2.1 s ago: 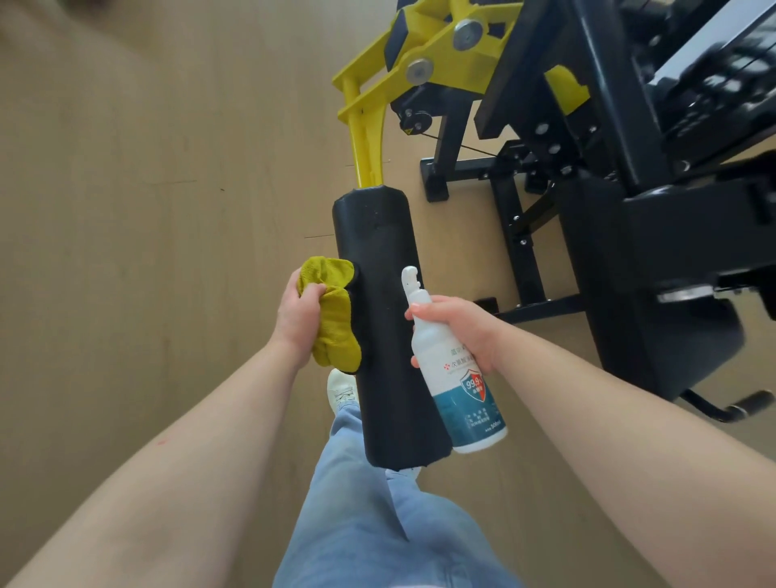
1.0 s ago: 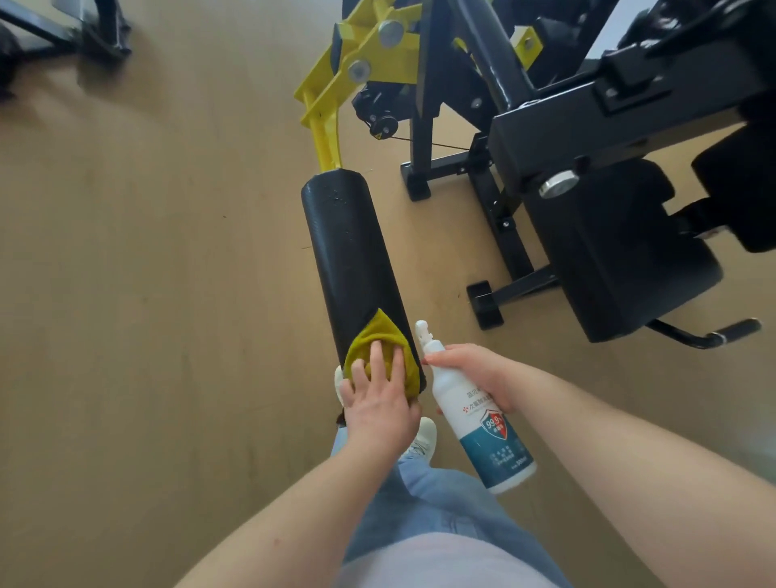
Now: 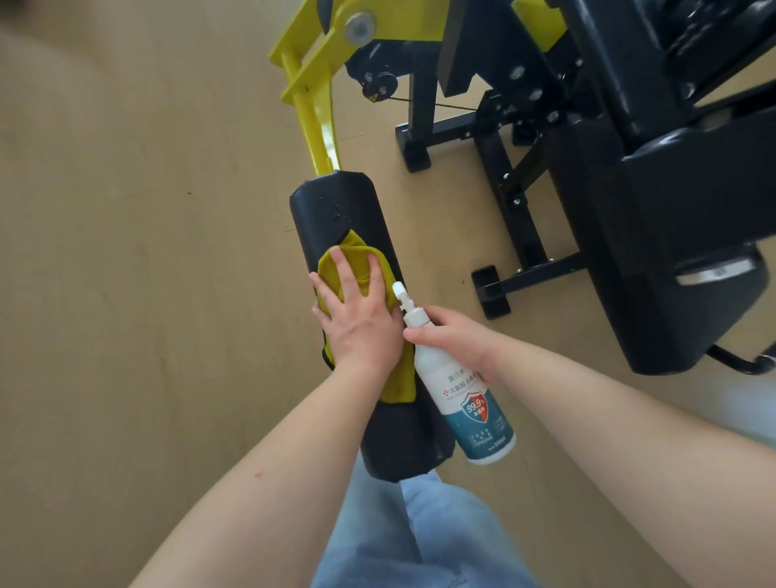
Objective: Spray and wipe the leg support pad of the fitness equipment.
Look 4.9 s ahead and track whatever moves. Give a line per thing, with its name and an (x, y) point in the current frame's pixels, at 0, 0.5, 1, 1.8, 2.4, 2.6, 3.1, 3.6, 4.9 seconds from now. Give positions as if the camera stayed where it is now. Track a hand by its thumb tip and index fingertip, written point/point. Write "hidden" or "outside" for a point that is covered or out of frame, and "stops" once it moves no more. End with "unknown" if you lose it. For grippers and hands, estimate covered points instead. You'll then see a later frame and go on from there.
yellow cleaning cloth: (364, 297) (350, 223) (339, 250) (404, 430) (388, 392) (370, 340) (329, 217) (287, 237) (415, 451)
white and teal spray bottle: (458, 384) (432, 334) (433, 357) (491, 489) (501, 480) (484, 424) (432, 317) (380, 308) (504, 521)
left hand: (395, 298)/(368, 252) (338, 155)/(331, 154) (364, 262)/(332, 235) (421, 467)/(413, 419) (421, 428)/(410, 380) (400, 357)/(382, 315) (357, 215)/(336, 182) (245, 194)/(260, 204) (447, 484)/(445, 433)
right hand: (401, 329)/(397, 317) (392, 280)/(391, 280) (398, 295)/(404, 315) (435, 430)/(432, 429) (436, 428)/(427, 419) (423, 378)/(416, 361) (381, 260)/(384, 237) (328, 240)/(339, 250) (445, 445)/(442, 452)

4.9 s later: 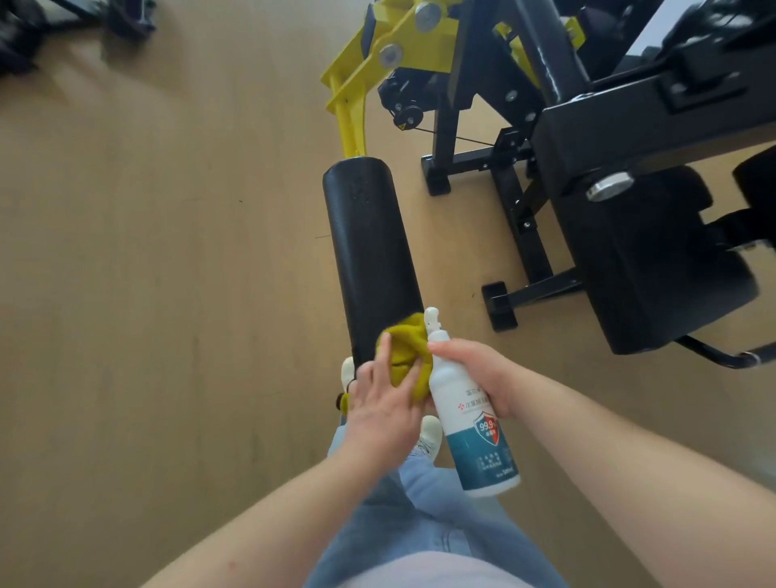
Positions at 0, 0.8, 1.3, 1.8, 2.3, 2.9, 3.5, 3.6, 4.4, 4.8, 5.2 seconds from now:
yellow cleaning cloth: (400, 358) (384, 250) (369, 181) (343, 171) (347, 259) (369, 353) (379, 401) (372, 400) (334, 250) (334, 243) (338, 292)
white and teal spray bottle: (468, 416) (448, 352) (416, 272) (413, 268) (424, 313) (459, 415) (462, 420) (465, 407) (385, 239) (401, 252) (438, 333)
left hand: (424, 387)/(426, 345) (402, 252)/(384, 224) (377, 162)/(368, 160) (340, 145)/(330, 155) (359, 244)/(330, 251) (386, 351)/(357, 340) (349, 361)/(352, 386) (343, 354)/(333, 375) (315, 211)/(319, 227) (321, 204)/(323, 213) (323, 251)/(320, 264)
right hand: (424, 347)/(423, 363) (414, 292)/(417, 292) (389, 218)/(394, 217) (385, 220)/(386, 222) (386, 263)/(388, 263) (409, 360)/(418, 364) (398, 363)/(411, 370) (402, 352)/(412, 347) (352, 180)/(362, 193) (364, 195)/(373, 216) (392, 273)/(400, 291)

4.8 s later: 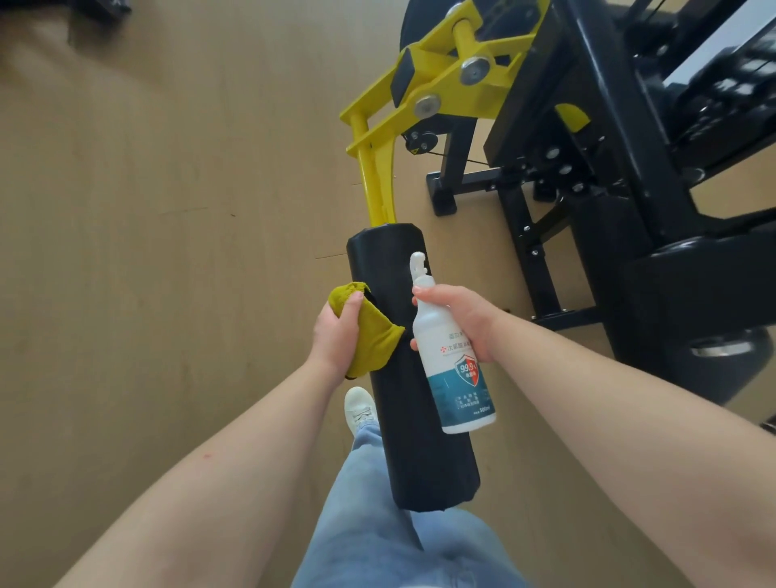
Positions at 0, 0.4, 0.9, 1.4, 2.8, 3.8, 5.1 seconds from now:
yellow cleaning cloth: (367, 331) (374, 392) (404, 446) (481, 530) (445, 397) (407, 230) (449, 451)
white and teal spray bottle: (450, 358) (492, 455) (554, 582) (575, 584) (525, 484) (487, 412) (547, 510)
left hand: (354, 289)/(354, 295) (359, 349)/(353, 356) (389, 403)/(385, 411) (517, 543)/(496, 510) (468, 388)/(452, 365) (407, 203)/(392, 194) (492, 501)/(485, 479)
right hand: (410, 293)/(414, 307) (444, 390)/(445, 395) (482, 522)/(480, 508) (516, 511)/(511, 499) (484, 412)/(482, 402) (452, 345)/(451, 348) (495, 445)/(494, 421)

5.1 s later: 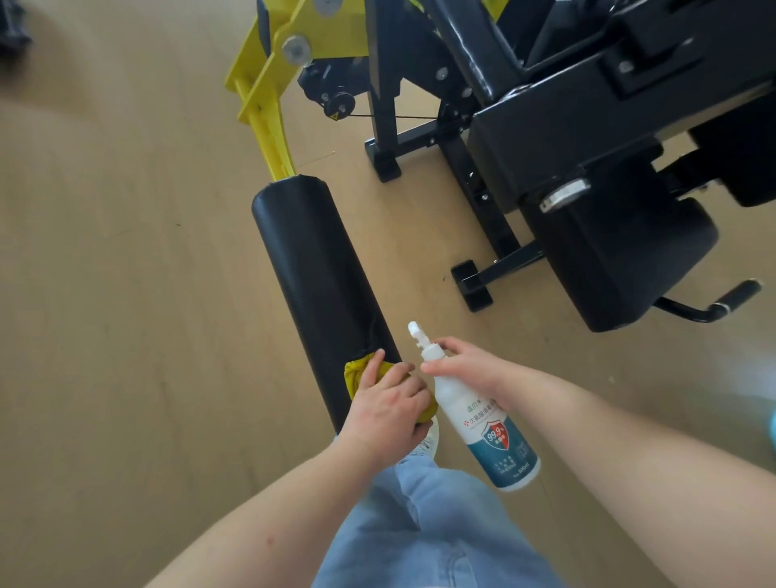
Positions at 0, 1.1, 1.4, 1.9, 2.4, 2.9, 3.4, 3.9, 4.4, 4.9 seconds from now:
yellow cleaning cloth: (382, 386) (313, 175) (298, 167) (332, 285) (312, 246) (275, 171) (323, 302) (371, 434) (342, 516) outside
white and teal spray bottle: (479, 417) (415, 349) (421, 360) (402, 387) (411, 354) (389, 331) (424, 395) (457, 472) (464, 581) outside
left hand: (428, 423)/(424, 405) (325, 183)/(311, 174) (310, 173)/(295, 164) (332, 309)/(328, 288) (333, 253)/(323, 262) (293, 168)/(285, 172) (337, 310)/(334, 309) (380, 448)/(379, 419) (350, 513)/(348, 475) (543, 553)/(537, 538)
right hand: (417, 366)/(422, 347) (363, 299)/(379, 323) (371, 308)/(384, 333) (328, 346)/(341, 353) (354, 308)/(364, 305) (342, 283)/(349, 282) (364, 350)/(373, 348) (384, 428)/(392, 397) (393, 515)/(410, 448) outside

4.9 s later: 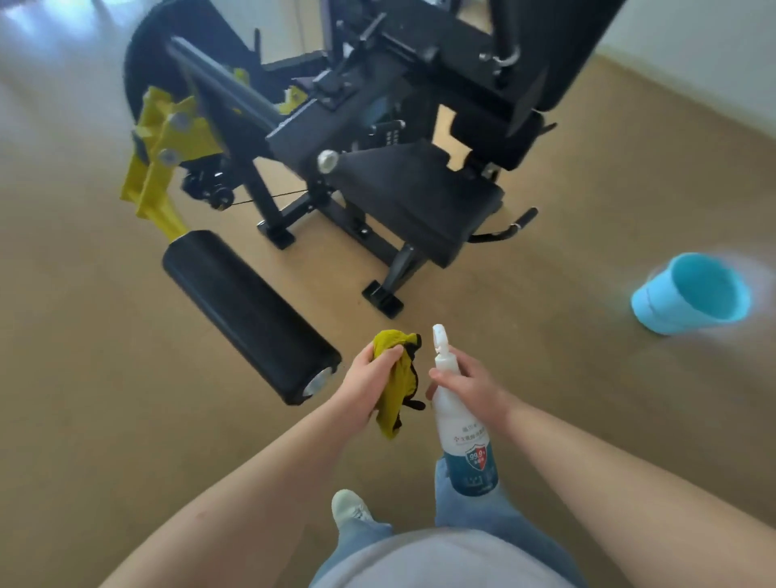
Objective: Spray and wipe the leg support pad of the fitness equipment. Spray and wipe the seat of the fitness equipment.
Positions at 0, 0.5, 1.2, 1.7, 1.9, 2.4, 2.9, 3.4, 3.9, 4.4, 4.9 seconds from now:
yellow cleaning cloth: (396, 378) (557, 295) (571, 175) (581, 129) (581, 106) (546, 99) (511, 136) (517, 126) (495, 93) (470, 82) (475, 88)
white and teal spray bottle: (462, 424) (627, 351) (624, 209) (636, 140) (644, 109) (595, 79) (550, 75) (544, 61) (516, 47) (474, 33) (472, 39)
left hand: (399, 346)/(399, 345) (562, 257)/(553, 271) (579, 146)/(579, 172) (580, 117)/(572, 126) (578, 102)/(566, 97) (538, 82)/(530, 94) (498, 131)/(492, 122) (517, 125)/(494, 123) (497, 96)/(480, 88) (468, 90)/(457, 82) (473, 95)/(461, 86)
right hand: (428, 369)/(426, 369) (585, 309)/(575, 293) (589, 182)/(578, 173) (603, 125)/(589, 116) (613, 98)/(595, 92) (568, 78)/(541, 70) (552, 88)/(517, 86) (546, 75)/(529, 74) (509, 53)/(490, 52) (456, 34)/(444, 29) (467, 48)/(441, 49)

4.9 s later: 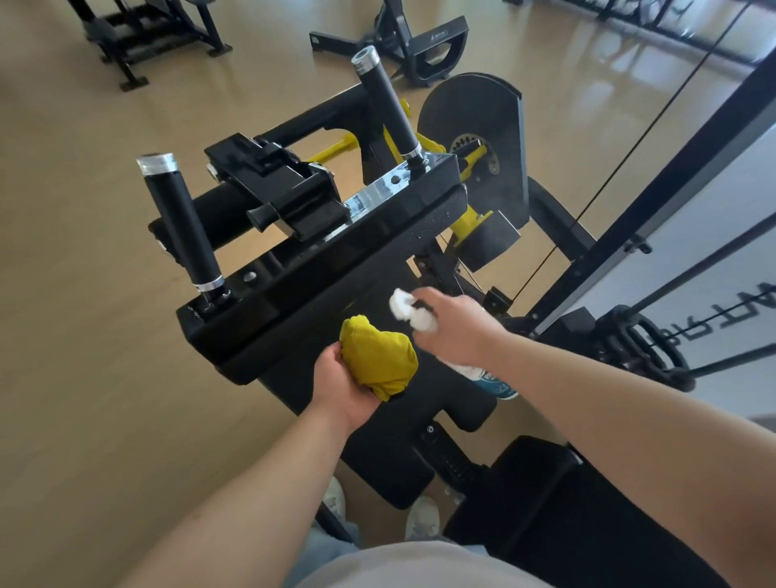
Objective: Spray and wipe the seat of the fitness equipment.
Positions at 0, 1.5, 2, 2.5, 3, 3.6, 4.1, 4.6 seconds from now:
yellow cleaning cloth: (378, 358) (364, 351) (339, 361) (306, 387) (260, 368) (266, 330) (339, 268) (425, 204)
white and teal spray bottle: (458, 352) (444, 295) (422, 367) (408, 399) (388, 417) (405, 412) (423, 384) (470, 356)
left hand: (343, 341)/(375, 335) (333, 338)/(358, 330) (342, 377)/(344, 344) (305, 377)/(316, 372) (258, 376)/(236, 337) (274, 374)/(289, 305) (347, 313)/(375, 254) (432, 250)/(466, 200)
right hand: (416, 330)/(410, 294) (434, 290)/(447, 275) (391, 348)/(397, 319) (363, 373)/(368, 342) (343, 394)/(344, 362) (364, 386)/(363, 358) (387, 356)/(387, 331) (442, 317)/(449, 295)

